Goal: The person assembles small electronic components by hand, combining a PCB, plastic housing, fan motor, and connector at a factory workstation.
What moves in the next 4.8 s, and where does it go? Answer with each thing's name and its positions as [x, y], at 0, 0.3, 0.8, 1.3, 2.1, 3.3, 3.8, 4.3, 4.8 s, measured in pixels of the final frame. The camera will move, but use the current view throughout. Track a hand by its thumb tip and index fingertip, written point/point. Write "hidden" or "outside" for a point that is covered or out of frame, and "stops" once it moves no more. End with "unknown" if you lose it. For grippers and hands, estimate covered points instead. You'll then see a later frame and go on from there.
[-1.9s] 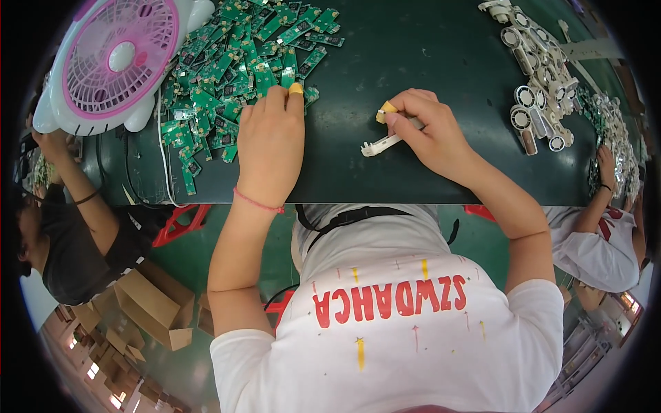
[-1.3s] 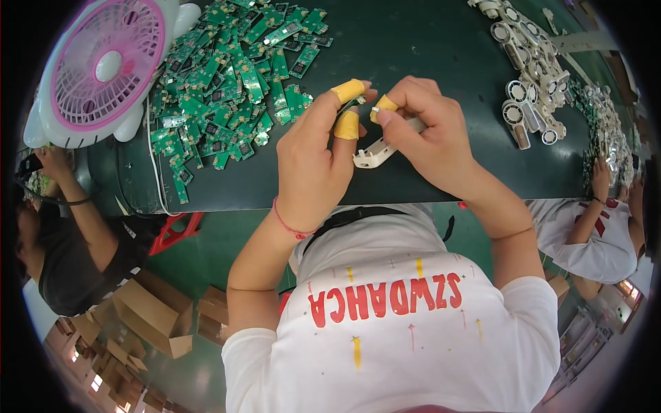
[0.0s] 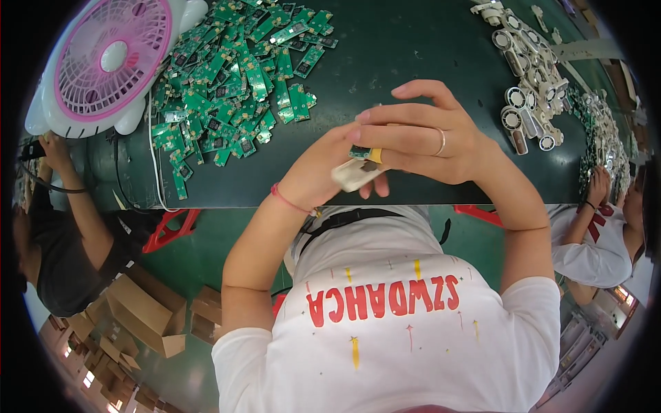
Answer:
white plastic fan housing with motor: [357, 173] [378, 147] [369, 112] [359, 97] [381, 20] outside hidden hidden hidden
green circuit board: [362, 153] [375, 146] [396, 136] [375, 123] [386, 37] outside hidden hidden hidden
white plastic fan housing with motor: hidden hidden hidden hidden hidden outside [386, 109] [413, 132] [387, 158]
left hand: [368, 137]/[393, 135] [359, 107]/[381, 98] [370, 118]/[358, 62] [358, 93]/[339, 44] [366, 75]/[306, 30] [388, 114]/[400, 90] [398, 131]/[394, 94] [300, 108]/[292, 91] [324, 84]/[301, 56]
right hand: [387, 157]/[387, 153] [407, 124]/[387, 115] [393, 122]/[382, 97] [376, 123]/[375, 98] [383, 26]/[384, 46] outside [423, 80]/[400, 61] [420, 107]/[410, 109] [384, 128]/[378, 133]

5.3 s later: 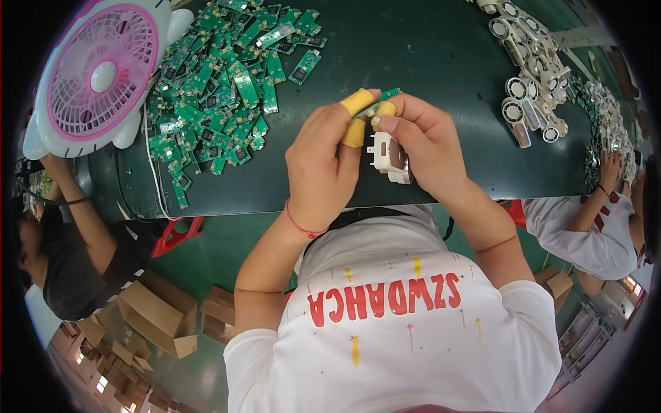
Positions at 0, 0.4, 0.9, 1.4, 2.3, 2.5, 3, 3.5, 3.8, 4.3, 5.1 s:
white plastic fan housing with motor: [390, 157] [412, 169] [406, 175] [373, 169] [354, 98] [355, 97] [348, 81] hidden hidden hidden hidden
green circuit board: [367, 112] [379, 127] [373, 130] [367, 133] [367, 127] [367, 125] [346, 105] hidden hidden hidden hidden
white plastic fan housing with motor: hidden hidden hidden hidden hidden hidden hidden hidden [497, 33] [376, 106] [367, 159]
left hand: [352, 126]/[368, 97] [353, 134]/[377, 101] [361, 139]/[388, 106] [349, 104]/[383, 96] [348, 103]/[328, 54] [343, 95]/[326, 50] [369, 89]/[320, 33] [362, 89]/[338, 42] [390, 143]/[401, 116] [396, 120]/[360, 71] [352, 179]/[370, 175]
right hand: [381, 117]/[376, 125] [393, 130]/[372, 138] [397, 128]/[382, 135] [382, 138]/[392, 138] [369, 118]/[369, 94] [367, 119]/[367, 98] [354, 120]/[359, 125] outside [496, 39]/[499, 20] [397, 120]/[391, 87] [390, 170]/[384, 147]

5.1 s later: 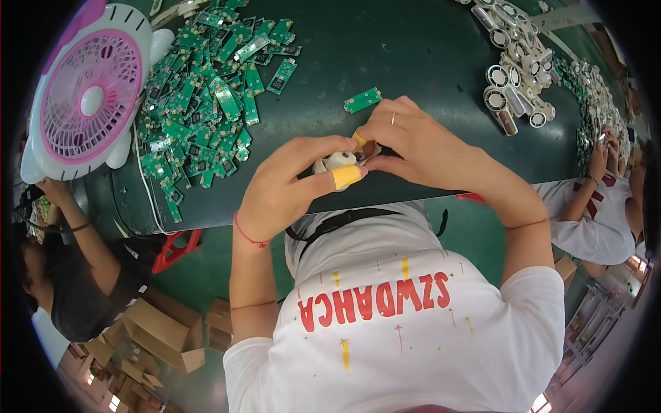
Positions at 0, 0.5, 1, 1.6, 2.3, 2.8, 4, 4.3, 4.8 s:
green circuit board: [362, 100] [362, 100] [362, 100] [362, 100] [362, 98] [366, 130] [362, 132] [366, 137] [372, 64]
white plastic fan housing with motor: [348, 161] [342, 169] [363, 181] [419, 144] [443, 156] [428, 165] [394, 181] [387, 181] [336, 132]
left hand: [335, 182]/[351, 176] [328, 185]/[341, 176] [347, 215]/[357, 207] [410, 188]/[412, 168] [353, 110]/[364, 89] [356, 134]/[373, 114] [348, 130]/[384, 88] [354, 137]/[390, 96] [350, 139]/[310, 85]
right hand: [372, 170]/[363, 148] [374, 176]/[366, 154] [388, 178]/[378, 168] [404, 131]/[405, 114] [399, 127]/[386, 132] [379, 132]/[382, 151] [371, 132]/[365, 148] [372, 136]/[365, 152] [376, 98]/[373, 91]

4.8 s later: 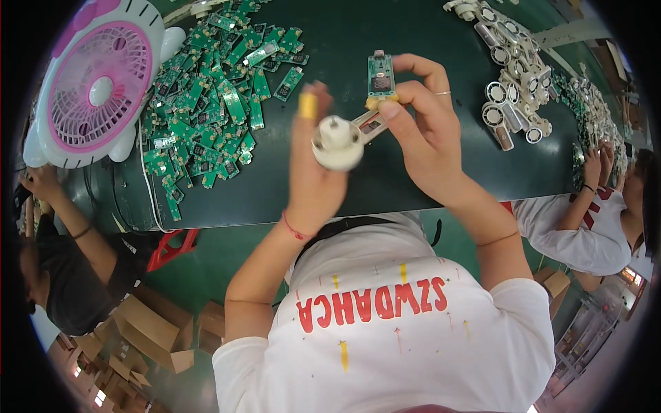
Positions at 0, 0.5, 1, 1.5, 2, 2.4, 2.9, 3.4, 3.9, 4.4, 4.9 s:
green circuit board: [381, 76] [360, 110] [352, 146] [344, 133] [346, 115] outside outside hidden hidden hidden hidden
white plastic fan housing with motor: [349, 136] [316, 122] [328, 125] [325, 115] [330, 94] outside outside hidden hidden hidden hidden
white plastic fan housing with motor: hidden hidden hidden hidden hidden hidden hidden hidden [347, 112] [348, 162] [353, 157]
green circuit board: [289, 83] [289, 83] [289, 83] [289, 83] [289, 83] [289, 83] [289, 83] [289, 83] [289, 83] [294, 73] [296, 101]
left hand: [353, 146]/[318, 92] [315, 105]/[293, 68] [340, 117]/[324, 69] [335, 100]/[310, 53] [329, 94]/[307, 50] [336, 90]/[284, 46] [343, 106]/[330, 63] [360, 116]/[367, 87] [323, 117]/[310, 96] [283, 90]/[283, 68] [285, 107]/[284, 92]
right hand: [381, 108]/[378, 101] [371, 116]/[367, 99] [357, 122]/[353, 105] [352, 119]/[354, 100] [349, 114]/[368, 82] outside/[357, 15] outside [387, 29]/[383, 25] [341, 90]/[328, 74] [343, 148]/[341, 133] [361, 153]/[351, 146]

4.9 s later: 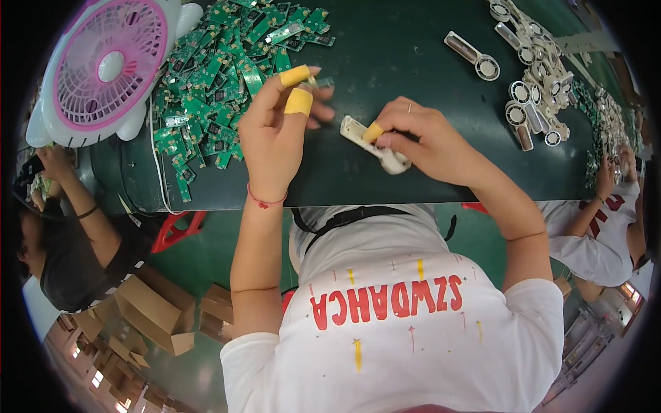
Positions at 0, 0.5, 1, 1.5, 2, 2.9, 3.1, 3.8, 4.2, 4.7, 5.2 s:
white plastic fan housing with motor: [375, 146] [394, 153] [383, 145] [384, 144] [368, 179] [365, 100] [359, 97] [358, 71] outside hidden hidden
green circuit board: [318, 84] [357, 101] [379, 114] [377, 115] [358, 154] [378, 127] [373, 125] [378, 117] hidden hidden hidden
white plastic fan housing with motor: [474, 58] [474, 58] [474, 58] [474, 58] [474, 58] [474, 58] [474, 58] [474, 58] [474, 58] [413, 109] [384, 129]
left hand: [307, 90]/[306, 75] [352, 110]/[357, 81] [353, 126]/[376, 91] [358, 134]/[380, 99] [376, 143]/[399, 138] [361, 102]/[336, 45] [359, 97]/[335, 43] [377, 76]/[322, 27] [383, 80]/[348, 25] [400, 116]/[394, 88] [323, 80]/[326, 50]
right hand: [383, 142]/[374, 134] [388, 118]/[384, 122] [387, 122]/[391, 122] [386, 129]/[387, 123] [390, 157]/[386, 149] [380, 124]/[379, 99] [378, 117]/[381, 96] [377, 90]/[373, 90] outside [416, 122]/[408, 97] [391, 130]/[382, 115]

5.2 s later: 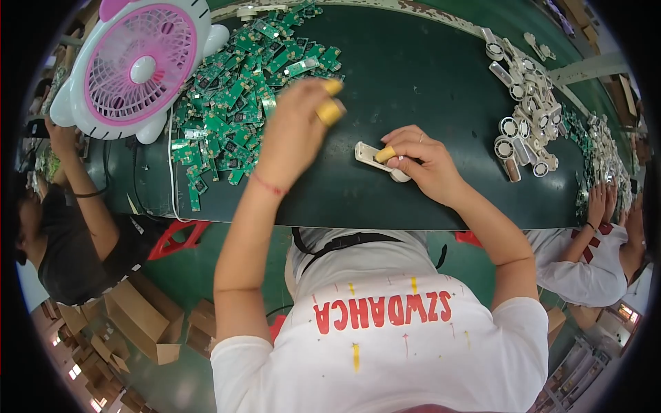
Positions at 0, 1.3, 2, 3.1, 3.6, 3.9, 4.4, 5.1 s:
white plastic fan housing with motor: [382, 162] [410, 193] [368, 150] [369, 115] [363, 120] [356, 114] outside hidden
green circuit board: hidden [386, 140] [382, 117] [381, 142] [371, 142] [364, 158] outside hidden
left hand: [332, 114]/[336, 88] [362, 156]/[391, 120] [364, 131]/[382, 119] [365, 116]/[346, 63] [356, 115]/[345, 73] [375, 116]/[339, 65] [371, 115]/[346, 67] [374, 130]/[380, 99]
right hand: [388, 163]/[381, 150] [394, 145]/[386, 163] [391, 150]/[395, 142] [385, 129]/[385, 113] [376, 140]/[384, 110] [362, 143]/[366, 146] outside [385, 128]/[374, 122]

